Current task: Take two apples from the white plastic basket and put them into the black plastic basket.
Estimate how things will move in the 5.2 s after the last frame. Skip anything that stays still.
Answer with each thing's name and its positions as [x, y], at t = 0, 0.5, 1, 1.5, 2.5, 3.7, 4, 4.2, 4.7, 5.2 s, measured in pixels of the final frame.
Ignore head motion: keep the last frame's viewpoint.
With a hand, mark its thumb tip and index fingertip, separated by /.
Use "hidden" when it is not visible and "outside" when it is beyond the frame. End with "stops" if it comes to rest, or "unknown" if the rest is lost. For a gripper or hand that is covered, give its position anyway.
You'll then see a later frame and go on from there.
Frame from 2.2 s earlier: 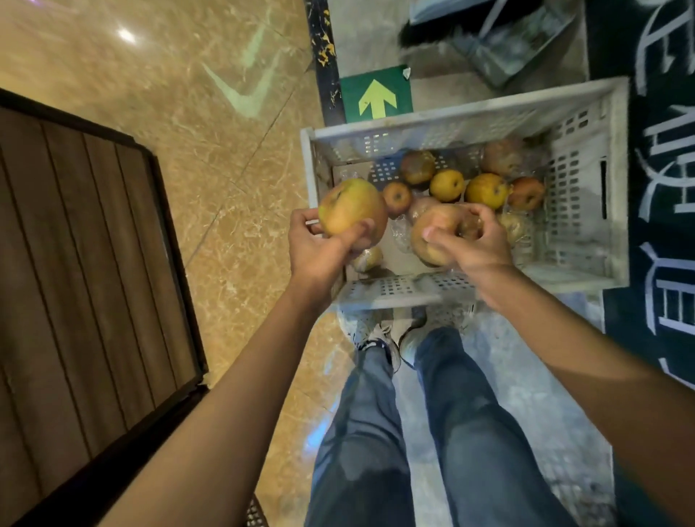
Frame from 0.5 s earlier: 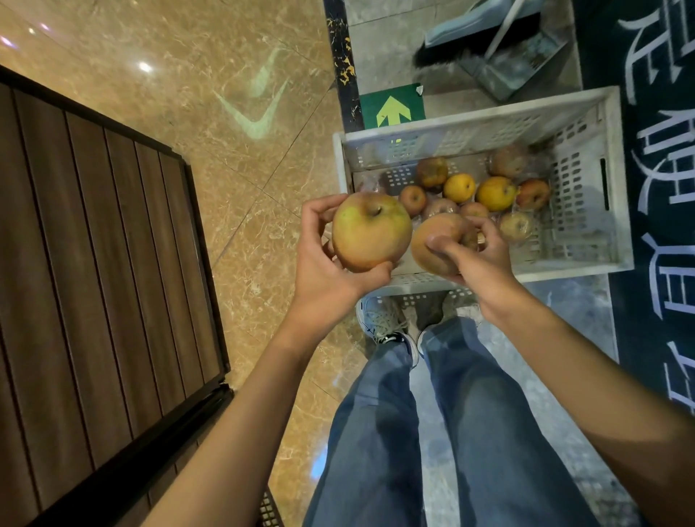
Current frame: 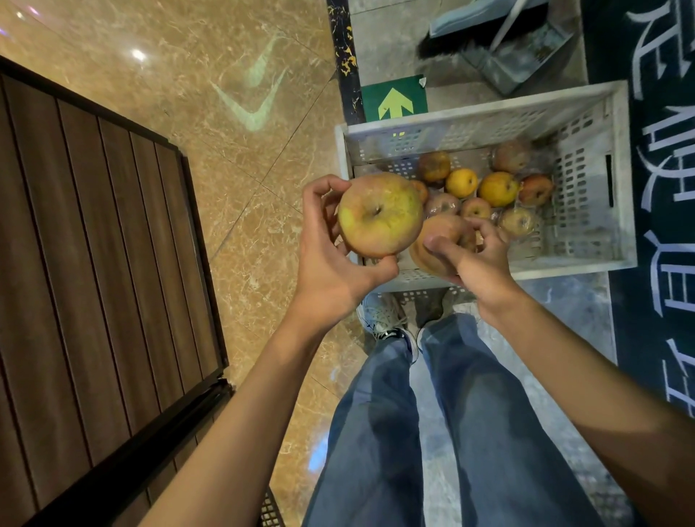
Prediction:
yellow-green apple: [380, 214] [366, 210] [420, 177] [670, 181] outside outside outside outside outside outside
brownish-red apple: [443, 244] [443, 237] [507, 213] outside outside outside outside outside outside outside
left hand: [395, 258]/[353, 188] [333, 188]/[416, 202] [434, 119]/[442, 168] outside unknown
right hand: [428, 235]/[453, 217] [424, 229]/[450, 212] [487, 204]/[514, 184] outside outside outside outside outside outside outside

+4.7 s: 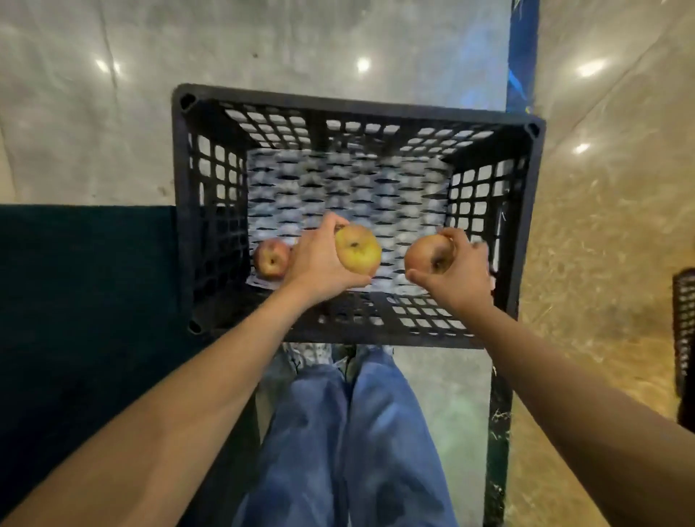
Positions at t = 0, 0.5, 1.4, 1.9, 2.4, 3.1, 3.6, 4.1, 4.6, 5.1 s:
yellow-green apple: [356, 250] [364, 264] [364, 268] [363, 270] [363, 268] [374, 280] [374, 280] hidden hidden hidden
brownish-red apple: [430, 258] [399, 271] [396, 265] [395, 269] [398, 271] [409, 274] [409, 274] [409, 274] hidden hidden
left hand: [379, 274]/[350, 227] [362, 280]/[361, 246] [366, 285]/[364, 249] [368, 288]/[363, 249] [369, 284]/[368, 242] [420, 395]/[395, 307] unknown
right hand: [405, 269]/[439, 228] [383, 281]/[401, 253] [384, 280]/[398, 245] [382, 286]/[397, 251] [383, 292]/[396, 250] [480, 344]/[490, 299] unknown

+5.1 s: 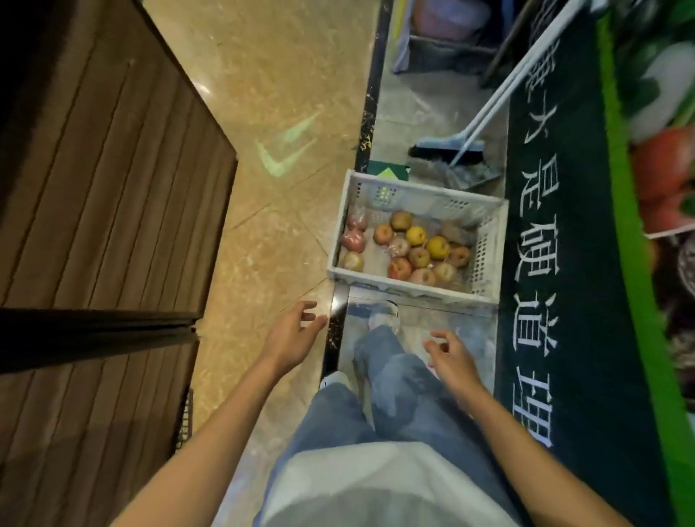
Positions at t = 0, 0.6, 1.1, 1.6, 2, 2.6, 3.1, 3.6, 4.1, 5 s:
orange-yellow apple: [383, 234] [383, 234] [384, 233] [383, 236] [383, 228] [364, 208] [372, 214] [375, 214] [371, 216] [354, 219]
plastic-wrapped pink apple: [399, 247] [399, 247] [399, 247] [396, 246] [408, 239] [429, 213] [429, 221] [422, 223] [410, 228] [401, 234]
left hand: [324, 313]/[317, 302] [374, 219]/[368, 209] [382, 237]/[381, 223] [385, 241]/[387, 223] [388, 235]/[383, 215] [362, 187]/[375, 210] [371, 187]/[391, 217] [382, 228]/[376, 190] [371, 216]/[377, 199] [368, 221]/[349, 204]
right hand: [425, 339]/[426, 333] [419, 233]/[425, 235] [393, 249]/[402, 248] [388, 248]/[404, 238] [395, 238]/[416, 234] [441, 200]/[419, 206] [446, 210]/[413, 217] [436, 212]/[414, 221] [395, 238]/[420, 209] [387, 237]/[410, 223]

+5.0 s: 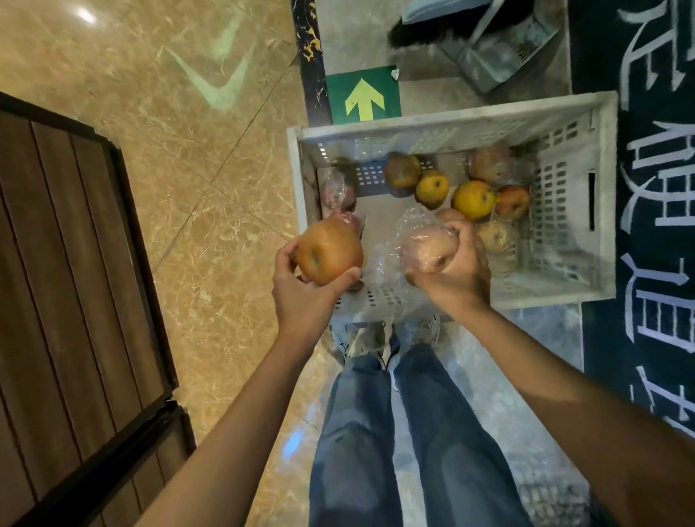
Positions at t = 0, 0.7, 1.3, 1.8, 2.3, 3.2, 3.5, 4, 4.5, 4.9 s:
orange-yellow apple: [329, 252] [352, 230] [353, 224] [352, 230] [361, 233] [322, 352] [312, 346] [279, 329] [274, 314] [297, 289]
plastic-wrapped pink apple: [429, 249] [379, 256] [384, 254] [386, 267] stops
bruised red apple: [421, 255] [421, 255] [421, 255] [418, 254] [455, 232] [528, 401] [552, 439] [518, 321] [494, 338] [472, 348]
left hand: [359, 269]/[308, 234] [361, 229]/[343, 232] [363, 225]/[341, 227] [364, 232]/[342, 232] [374, 237]/[345, 234] [316, 345]/[320, 346] [302, 337]/[310, 341] [263, 318]/[278, 324] [262, 305]/[272, 305] [324, 316]/[267, 265]
right hand: [404, 267]/[442, 224] [376, 271]/[383, 243] [368, 270]/[379, 246] [422, 265]/[413, 236] [433, 256]/[470, 204] [430, 402]/[549, 273] [542, 458]/[491, 290] [588, 247]/[409, 288] [425, 324]/[520, 252] [411, 371]/[486, 251]

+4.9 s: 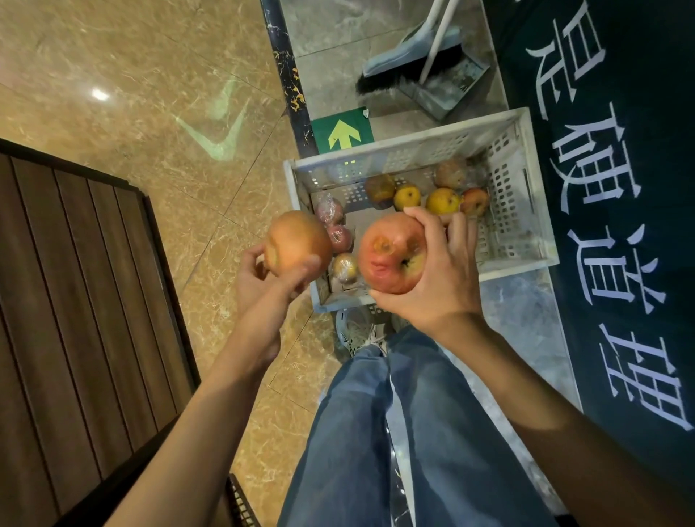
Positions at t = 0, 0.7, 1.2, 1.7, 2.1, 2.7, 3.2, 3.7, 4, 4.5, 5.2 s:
orange-yellow apple: [298, 244] [309, 244] [348, 228] [389, 202] [417, 206] [636, 498] outside outside outside outside outside
bruised red apple: [394, 252] [402, 242] [456, 211] [510, 172] [630, 197] outside outside outside outside outside outside
left hand: [315, 255]/[278, 235] [298, 241]/[322, 250] [326, 216]/[391, 224] [356, 185]/[425, 203] [433, 216]/[393, 210] outside/[607, 418] outside outside outside outside outside
right hand: [373, 289]/[406, 208] [375, 275]/[418, 206] [430, 246]/[464, 179] [478, 219]/[510, 137] [554, 249]/[638, 136] outside outside outside outside outside outside

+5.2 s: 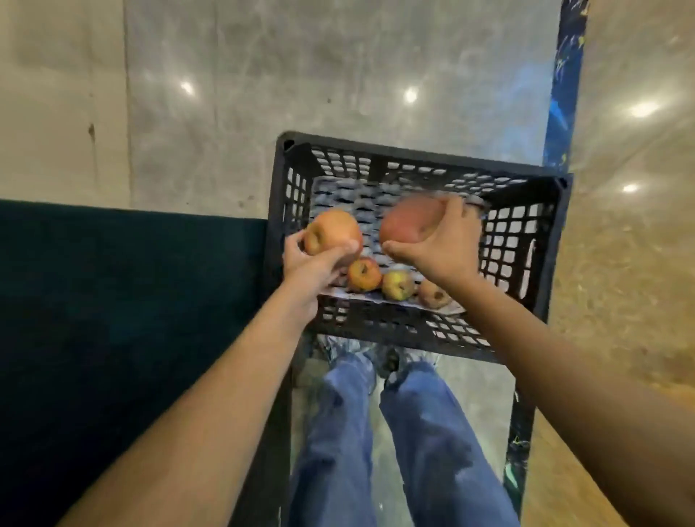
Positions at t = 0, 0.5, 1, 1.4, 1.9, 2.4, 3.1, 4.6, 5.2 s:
bruised red apple: [413, 224] [371, 231] [366, 235] [367, 239] [375, 242] [375, 242] [375, 242] hidden hidden
left hand: [356, 243]/[315, 228] [347, 241]/[322, 211] [344, 250]/[323, 216] [345, 255]/[320, 221] [360, 287]/[348, 257] outside/[578, 443] unknown
right hand: [384, 242]/[435, 201] [356, 249]/[386, 211] [353, 251]/[381, 212] [360, 261]/[381, 215] [407, 290]/[426, 279] outside unknown

